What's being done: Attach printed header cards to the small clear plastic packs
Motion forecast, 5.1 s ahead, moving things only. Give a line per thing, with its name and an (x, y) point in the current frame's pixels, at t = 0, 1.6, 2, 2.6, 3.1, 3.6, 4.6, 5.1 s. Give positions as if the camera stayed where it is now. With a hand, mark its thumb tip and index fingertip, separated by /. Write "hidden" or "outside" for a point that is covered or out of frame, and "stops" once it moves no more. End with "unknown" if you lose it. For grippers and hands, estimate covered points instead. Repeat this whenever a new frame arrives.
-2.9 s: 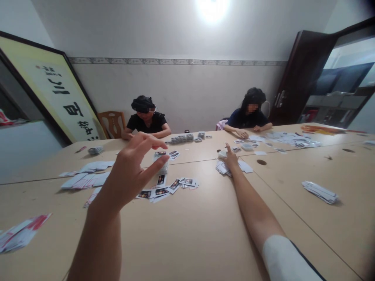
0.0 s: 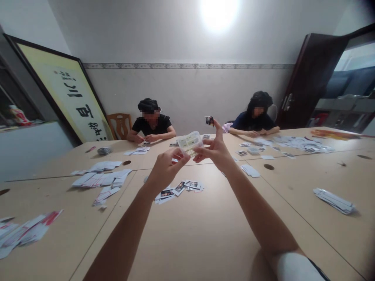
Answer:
black printed header card: (209, 120) (206, 122) (209, 123) (203, 129) (192, 130) (188, 128) (194, 136) (198, 129)
small clear plastic pack with yellow items: (190, 144) (188, 151) (188, 151) (183, 152) (182, 156) (183, 160) (188, 153) (189, 157)
left hand: (192, 155)/(187, 160) (196, 158)/(196, 151) (187, 156)/(190, 151) (181, 154)/(186, 148) (178, 149)/(183, 144) (168, 143)/(174, 144) (186, 157)/(185, 152) (189, 157)/(186, 148)
right hand: (194, 150)/(213, 121) (193, 151)/(206, 123) (191, 148)/(209, 125) (186, 148)/(204, 130) (191, 149)/(193, 130) (196, 157)/(189, 129) (189, 149)/(195, 134) (195, 149)/(201, 129)

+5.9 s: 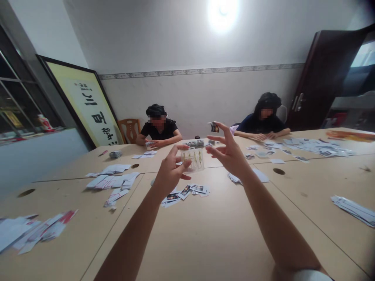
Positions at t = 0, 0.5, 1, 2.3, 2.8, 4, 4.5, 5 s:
black printed header card: (214, 127) (214, 147) (205, 156) (203, 158) (204, 158) (208, 164) stops
small clear plastic pack with yellow items: (193, 159) (196, 159) (194, 156) (194, 158) (198, 161) (202, 171) stops
left hand: (196, 158)/(189, 150) (199, 160)/(188, 152) (205, 167)/(190, 152) (200, 155)/(191, 152) (198, 153)/(195, 152) (199, 159)/(196, 158) stops
right hand: (205, 148)/(213, 123) (214, 151)/(208, 148) (208, 162)/(200, 159) (207, 156)/(203, 157) (198, 155)/(201, 158) (204, 161)/(206, 165) stops

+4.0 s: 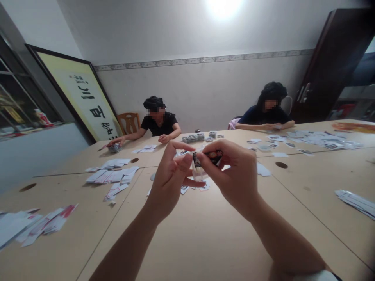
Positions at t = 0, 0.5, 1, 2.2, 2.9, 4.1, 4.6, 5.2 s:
black printed header card: (206, 158) (208, 158) (206, 159) (206, 159) (206, 159) (204, 158) (203, 155) (200, 153)
small clear plastic pack with yellow items: (199, 167) (201, 166) (199, 168) (199, 168) (199, 169) (197, 168) (196, 165) (193, 161)
right hand: (201, 155)/(204, 161) (201, 156)/(203, 161) (201, 156)/(203, 161) (201, 156)/(204, 162) (201, 157)/(203, 163) (199, 155)/(200, 160) (198, 153)/(199, 159) (193, 149)/(195, 154)

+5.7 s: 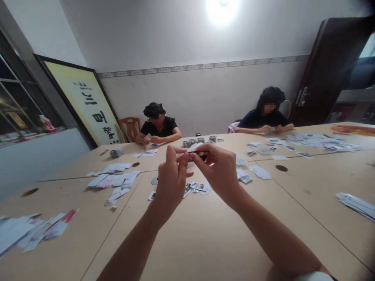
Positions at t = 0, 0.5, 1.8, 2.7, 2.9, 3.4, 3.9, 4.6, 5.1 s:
black printed header card: (198, 156) (194, 153) (194, 156) (195, 156) (195, 156) (194, 156) (194, 155) (191, 150) (183, 142)
small clear plastic pack with yellow items: (193, 163) (190, 159) (196, 162) (196, 163) (196, 163) (196, 162) (195, 162) (192, 157) (185, 148)
left hand: (192, 153)/(186, 153) (187, 151)/(179, 153) (187, 153)/(176, 157) (187, 154)/(178, 159) (187, 154)/(177, 159) (185, 152)/(174, 156) (185, 149)/(176, 155) (190, 159)/(177, 150) (180, 148)/(169, 143)
right hand: (191, 154)/(194, 157) (194, 153)/(194, 139) (204, 148)/(210, 153) (204, 148)/(211, 154) (204, 148)/(212, 154) (202, 148)/(205, 140) (205, 141)/(204, 147) (202, 147)/(200, 141) (198, 148)/(197, 136)

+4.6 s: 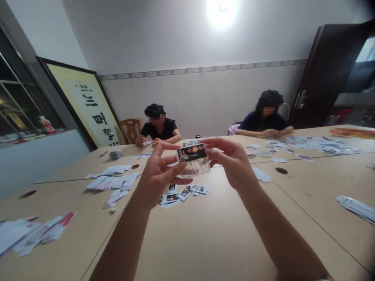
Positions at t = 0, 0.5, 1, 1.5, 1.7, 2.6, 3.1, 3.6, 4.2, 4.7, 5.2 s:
black printed header card: (192, 152) (183, 145) (165, 151) (172, 155) (173, 156) (170, 155) (168, 149) stops
small clear plastic pack with yellow items: (193, 159) (185, 150) (166, 155) (172, 158) (173, 159) (170, 158) (168, 151) stops
stack of clear plastic packs: hidden (177, 170) (177, 170) (177, 170) (177, 170) (173, 167) (171, 159) stops
black printed header card: hidden (175, 184) (175, 184) (175, 184) (175, 184) (175, 184) (175, 184) (175, 184) (175, 184) (175, 183) (174, 175)
left hand: (191, 162)/(177, 152) (180, 151)/(170, 146) (163, 149)/(161, 150) (169, 153)/(165, 152) (167, 152)/(163, 151) (174, 170)/(168, 168) (171, 163)/(165, 162) unknown
right hand: (202, 150)/(200, 143) (199, 151)/(197, 139) (223, 137)/(222, 129) (230, 135)/(228, 130) (229, 135)/(227, 131) (247, 130)/(245, 128) (253, 125)/(250, 124) (259, 122)/(259, 121) (240, 153)/(245, 151) (236, 163)/(248, 159) (240, 161)/(244, 160)

